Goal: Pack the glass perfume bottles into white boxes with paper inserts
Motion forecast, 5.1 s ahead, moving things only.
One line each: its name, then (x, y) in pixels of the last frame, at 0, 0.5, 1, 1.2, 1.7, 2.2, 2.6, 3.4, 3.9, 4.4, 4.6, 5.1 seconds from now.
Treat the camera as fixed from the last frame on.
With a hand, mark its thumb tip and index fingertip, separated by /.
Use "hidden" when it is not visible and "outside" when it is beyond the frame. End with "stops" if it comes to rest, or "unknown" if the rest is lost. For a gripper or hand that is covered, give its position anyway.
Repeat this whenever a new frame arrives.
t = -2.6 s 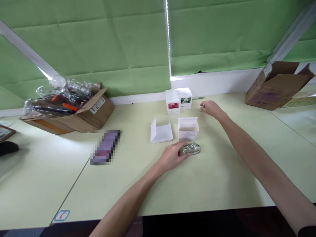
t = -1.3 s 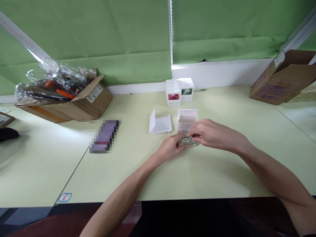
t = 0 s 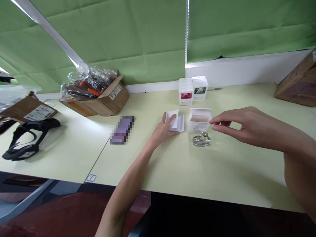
folded white paper insert: (174, 121) (177, 120) (168, 111) (172, 107) (188, 114) (191, 118) (192, 118) (219, 96) (216, 101) (212, 110) (210, 111) (205, 114)
left hand: (180, 133)/(174, 114) (186, 130)/(178, 117) (173, 121)/(165, 107) (181, 124)/(165, 104) (190, 130)/(179, 119) (188, 129)/(181, 120) (189, 131)/(182, 120) (197, 122)/(196, 107) (198, 124)/(193, 114) (197, 126)/(191, 116) stops
right hand: (215, 129)/(209, 128) (213, 129)/(207, 129) (214, 126)/(209, 126) (208, 125)/(200, 110) (193, 125)/(189, 117) (193, 126)/(191, 128) (193, 125)/(192, 131) (221, 101)/(219, 108) (220, 104)/(221, 111) (220, 110)/(215, 115) (217, 110)/(213, 115) (212, 113)/(210, 117)

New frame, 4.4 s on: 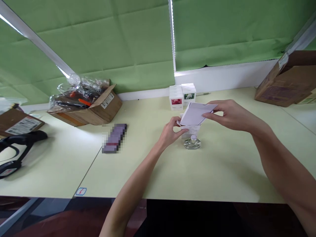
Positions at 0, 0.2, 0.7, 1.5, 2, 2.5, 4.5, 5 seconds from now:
folded white paper insert: (196, 115) (195, 116) (192, 118) (191, 123) stops
left hand: (188, 130)/(181, 121) (188, 130)/(182, 123) (187, 130)/(182, 123) (186, 129)/(186, 124) (186, 129)/(185, 124) (188, 131)/(185, 125) stops
right hand: (203, 114)/(201, 119) (201, 115)/(199, 119) (198, 118)/(197, 120) (198, 130)/(196, 132) (201, 123)/(201, 131) (197, 127)/(203, 135) (195, 127)/(202, 134) (198, 149)/(201, 146)

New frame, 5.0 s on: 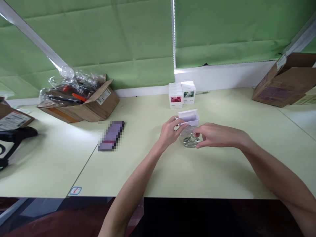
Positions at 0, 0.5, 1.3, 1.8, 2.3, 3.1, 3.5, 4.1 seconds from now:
glass perfume bottle: (191, 142) (193, 143) (190, 118) (187, 119) (186, 121) hidden hidden (190, 121)
small metallic bottle cap: (195, 135) (197, 128) (201, 114) hidden hidden hidden hidden hidden
left hand: (187, 124)/(186, 125) (187, 124)/(186, 125) (187, 126)/(183, 119) (188, 125)/(184, 117) (188, 125)/(185, 117) (188, 126)/(186, 114) (190, 132)/(186, 112) (187, 128)/(185, 122)
right hand: (197, 148)/(200, 144) (196, 142)/(203, 144) (196, 120)/(195, 117) (192, 121)/(188, 121) (189, 123)/(191, 128) (192, 125)/(187, 130) (191, 128)/(186, 127) (197, 129)/(193, 124)

